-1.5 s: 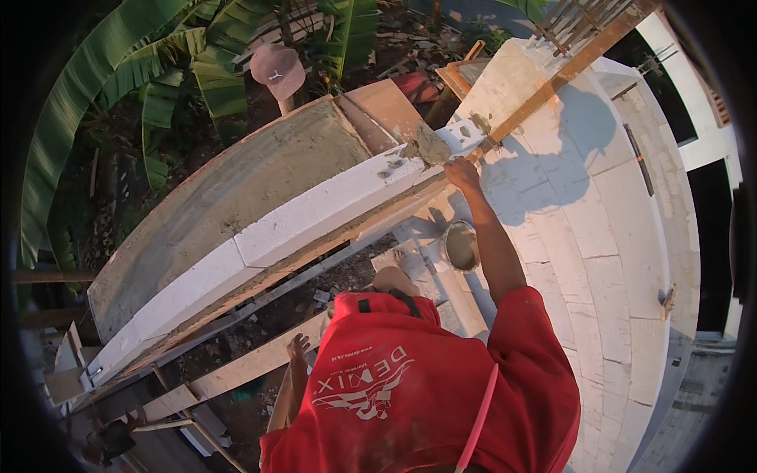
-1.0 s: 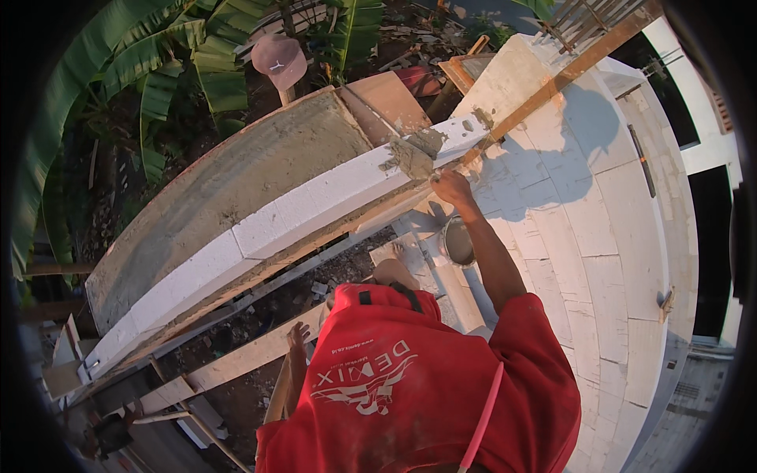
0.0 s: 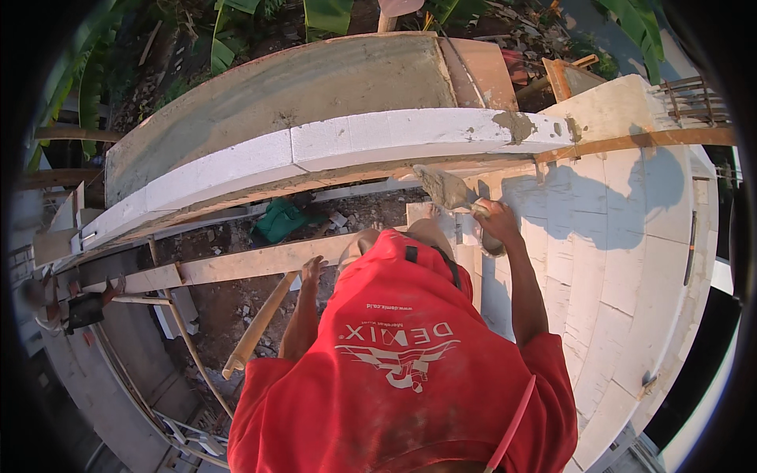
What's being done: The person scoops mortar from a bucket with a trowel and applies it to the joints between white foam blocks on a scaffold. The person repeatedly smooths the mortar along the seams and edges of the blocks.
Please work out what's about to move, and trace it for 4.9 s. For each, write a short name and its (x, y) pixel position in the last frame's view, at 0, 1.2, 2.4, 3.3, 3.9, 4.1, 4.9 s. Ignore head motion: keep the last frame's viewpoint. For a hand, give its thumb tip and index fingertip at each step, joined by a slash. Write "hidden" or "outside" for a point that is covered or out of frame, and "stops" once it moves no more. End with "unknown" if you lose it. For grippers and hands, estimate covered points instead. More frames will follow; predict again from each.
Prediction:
wooden-handled masonry trowel: (457, 197) (538, 162) (536, 132) (500, 126) (565, 187) (552, 229) (517, 321)
left hand: (321, 258)/(322, 259) (305, 245)/(307, 245) (311, 258)/(312, 258) (344, 273)/(348, 276) (304, 255)/(306, 255) (305, 251)/(307, 252) (328, 192)/(327, 193)
right hand: (472, 213)/(478, 206) (532, 179)/(538, 180) (551, 139)/(557, 140) (499, 115)/(499, 118) (561, 205)/(554, 204) (551, 239)/(543, 237) (515, 318)/(510, 314)

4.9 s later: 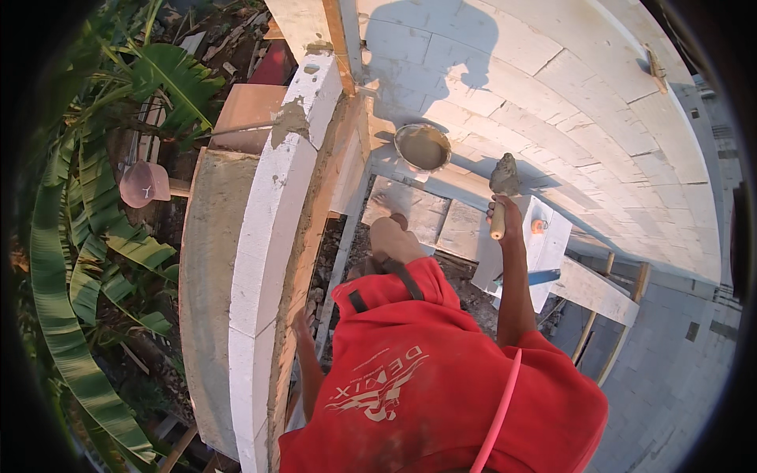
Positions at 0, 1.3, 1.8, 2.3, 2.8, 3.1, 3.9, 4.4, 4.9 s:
wooden-handled masonry trowel: (503, 193) (309, 192) (429, 197) (467, 245) (457, 208) (445, 196) (342, 220) (298, 251) (362, 249)
left hand: (300, 309)/(304, 306) (326, 332)/(330, 332) (308, 312)/(314, 309) (290, 461)/(278, 431) outside outside (225, 220)/(215, 214) (194, 270)/(172, 252) (179, 278)/(155, 264)
right hand: (498, 194)/(493, 196) (310, 208)/(315, 206) (426, 212)/(427, 214) (460, 247)/(461, 249) (451, 219)/(453, 221) (441, 201)/(441, 203) (330, 233)/(329, 231) (291, 259)/(295, 260) (350, 256)/(356, 262)

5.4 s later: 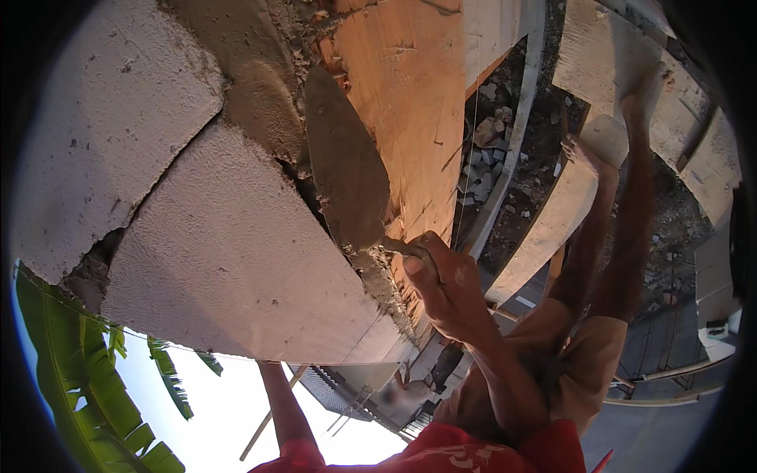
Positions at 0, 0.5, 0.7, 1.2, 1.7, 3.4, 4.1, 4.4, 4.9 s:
wooden-handled masonry trowel: (364, 219) (376, 283) (386, 313) (412, 165) (412, 265) outside (98, 138) (94, 58) hidden
left hand: (246, 335)/(227, 319) (260, 330)/(246, 311) (248, 320)/(239, 293) (233, 309)/(235, 275) (233, 308)/(230, 276) (243, 310)/(235, 282) (275, 304)/(279, 292) stops
right hand: (405, 255)/(412, 258) (385, 307)/(399, 312) (397, 335)/(405, 336) (433, 166)/(432, 195) (417, 277)/(424, 290) unknown

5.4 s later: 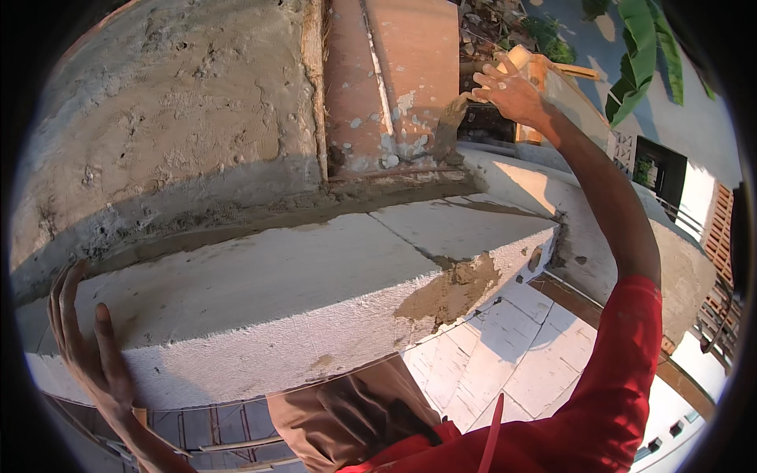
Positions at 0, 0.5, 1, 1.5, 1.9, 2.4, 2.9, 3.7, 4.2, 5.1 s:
wooden-handled masonry trowel: (461, 104) (468, 111) (469, 108) (483, 110) (430, 116) (187, 190) (98, 214) (103, 242) (127, 202) (180, 218)
left hand: (95, 306)/(77, 266) (90, 302)/(70, 263) (89, 302)/(71, 263) (99, 301)/(77, 266) (70, 319)/(56, 276) unknown
right hand: (494, 97)/(477, 92) (487, 104)/(473, 101) (487, 100)/(476, 100) (512, 101)/(493, 96) (469, 110)/(454, 89) (226, 190)/(228, 170) (116, 221)/(126, 206) (123, 246)/(124, 227) (152, 203)/(158, 184) (215, 221)/(215, 200)

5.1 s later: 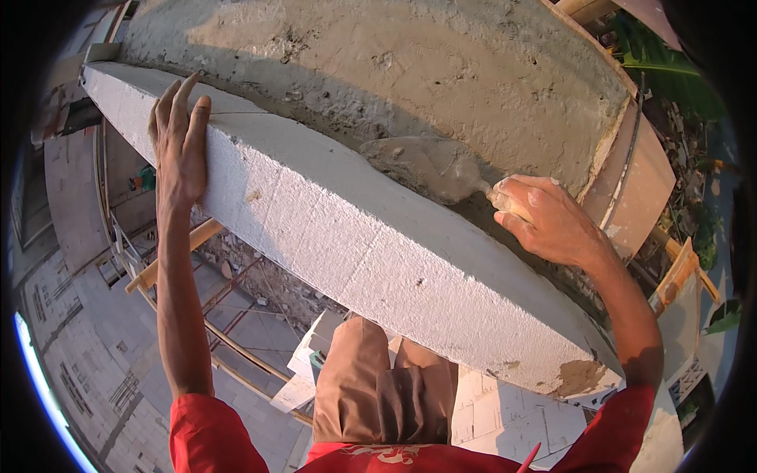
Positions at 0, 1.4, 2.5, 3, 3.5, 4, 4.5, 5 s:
wooden-handled masonry trowel: (473, 183) (421, 368) (395, 304) (387, 257) (358, 248) (392, 254) (307, 209) (376, 262)
left hand: (203, 101)/(191, 77) (359, 96)/(375, 49) (339, 44)/(363, 30) (339, 62)/(355, 48) (333, 53)/(350, 39) (333, 52)/(355, 37) (350, 86)/(363, 57) (365, 121)/(374, 72)
right hand: (506, 215)/(509, 200) (408, 379)/(413, 358) (381, 305)/(381, 294) (384, 274)/(369, 253) (354, 264)/(334, 249) (381, 274)/(364, 260) (298, 233)/(285, 217) (373, 278)/(354, 262)

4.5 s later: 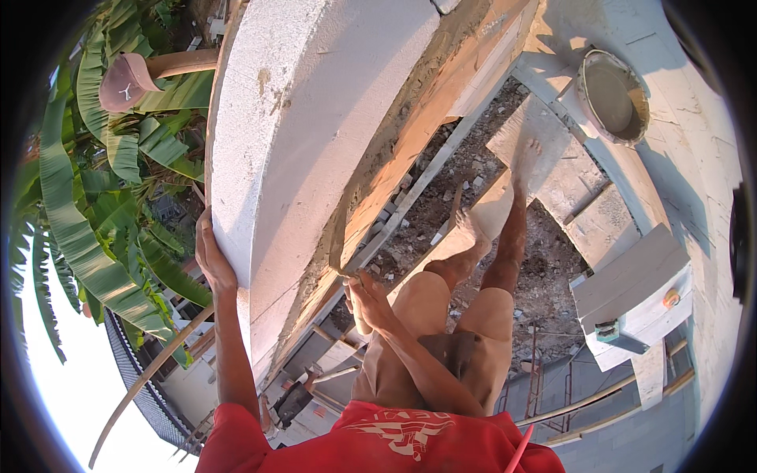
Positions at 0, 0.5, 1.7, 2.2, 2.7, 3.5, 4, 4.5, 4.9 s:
wooden-handled masonry trowel: (338, 260) (398, 215) (361, 206) (415, 163) (438, 121) (435, 122) (390, 193) (481, 73) (460, 61)
right hand: (351, 277)/(343, 281) (412, 224)/(397, 238) (370, 202)/(362, 220) (430, 171)/(415, 191) (451, 125)/(446, 147) (451, 125)/(442, 150) (401, 193)/(395, 212) (501, 90)/(480, 107) (479, 68)/(467, 90)

